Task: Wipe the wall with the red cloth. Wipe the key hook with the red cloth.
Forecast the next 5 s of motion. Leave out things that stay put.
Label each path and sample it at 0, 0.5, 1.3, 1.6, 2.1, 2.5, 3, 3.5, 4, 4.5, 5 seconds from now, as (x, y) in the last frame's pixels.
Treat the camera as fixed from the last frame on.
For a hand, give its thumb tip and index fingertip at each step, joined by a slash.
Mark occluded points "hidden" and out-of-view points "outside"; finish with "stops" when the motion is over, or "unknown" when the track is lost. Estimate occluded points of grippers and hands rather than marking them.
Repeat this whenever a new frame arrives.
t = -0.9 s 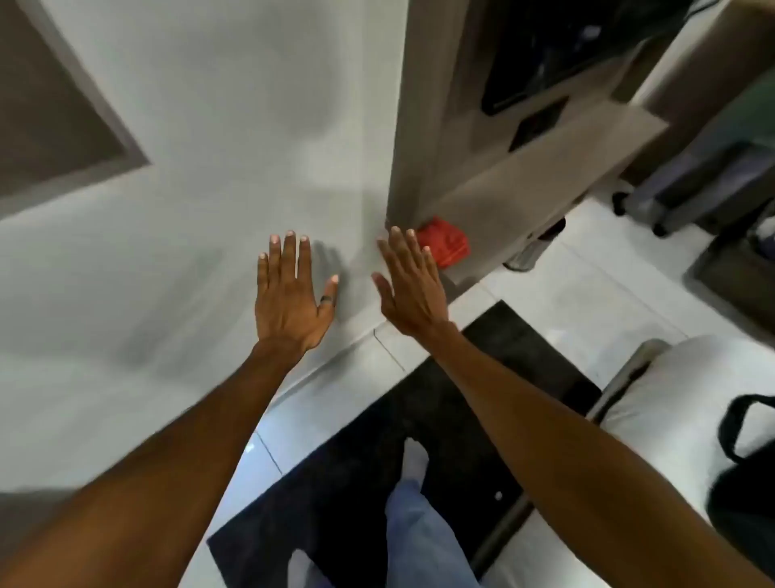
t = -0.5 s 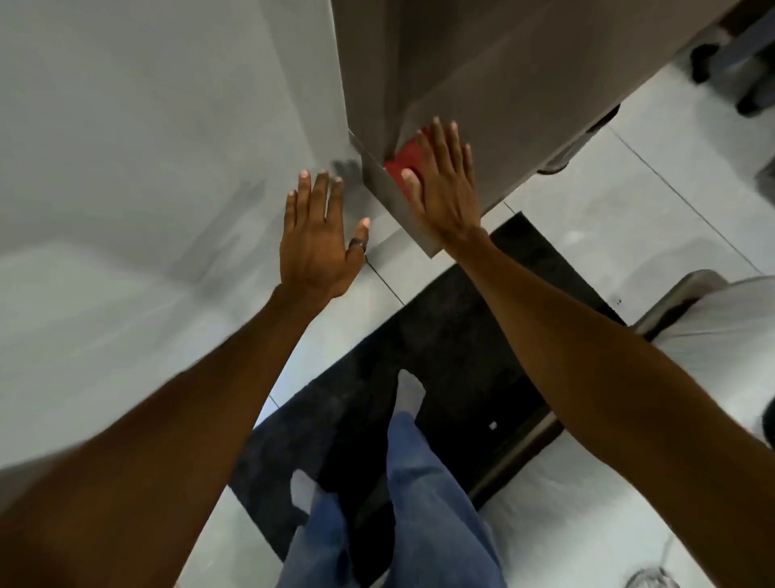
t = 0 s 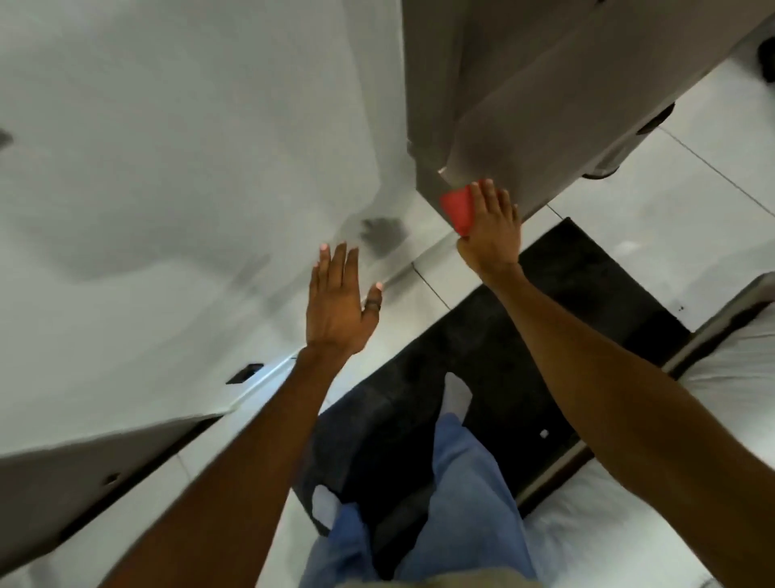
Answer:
red cloth: (464, 209) outside hidden outside hidden hidden outside outside hidden hidden hidden
left hand: (376, 282)/(351, 247) outside unknown
right hand: (463, 240)/(481, 188) (10, 345)/(39, 269) unknown

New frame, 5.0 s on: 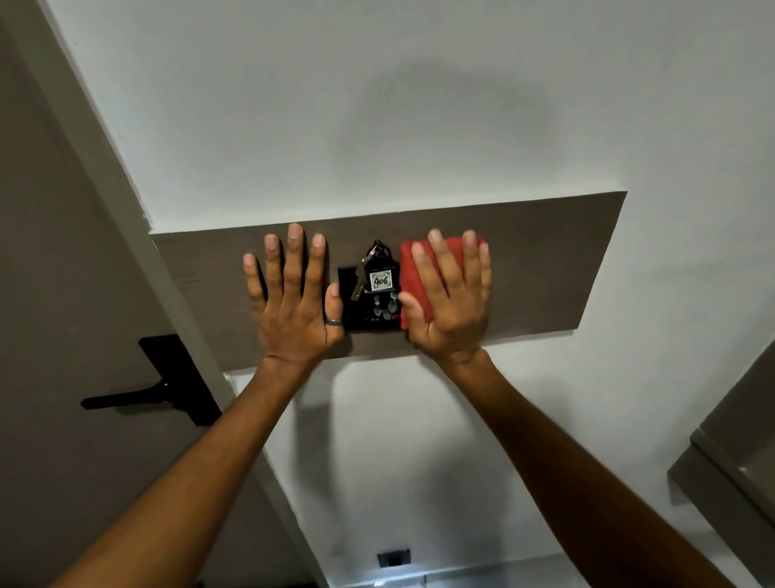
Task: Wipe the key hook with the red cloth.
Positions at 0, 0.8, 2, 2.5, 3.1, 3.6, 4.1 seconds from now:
red cloth: (434, 276) (430, 270) (376, 303) (377, 303) (405, 277) (432, 277) (502, 425)
left hand: (327, 279)/(306, 235) (329, 281)/(310, 236) (322, 286)/(309, 240) (322, 285)/(310, 240) (322, 284)/(308, 238) (325, 283)/(309, 238) (428, 412)/(426, 362)
right hand: (408, 280)/(427, 236) (412, 276)/(423, 235) (351, 307)/(358, 268) (354, 321)/(355, 281) (406, 271)/(414, 230) (427, 272)/(439, 237) (511, 401)/(514, 385)

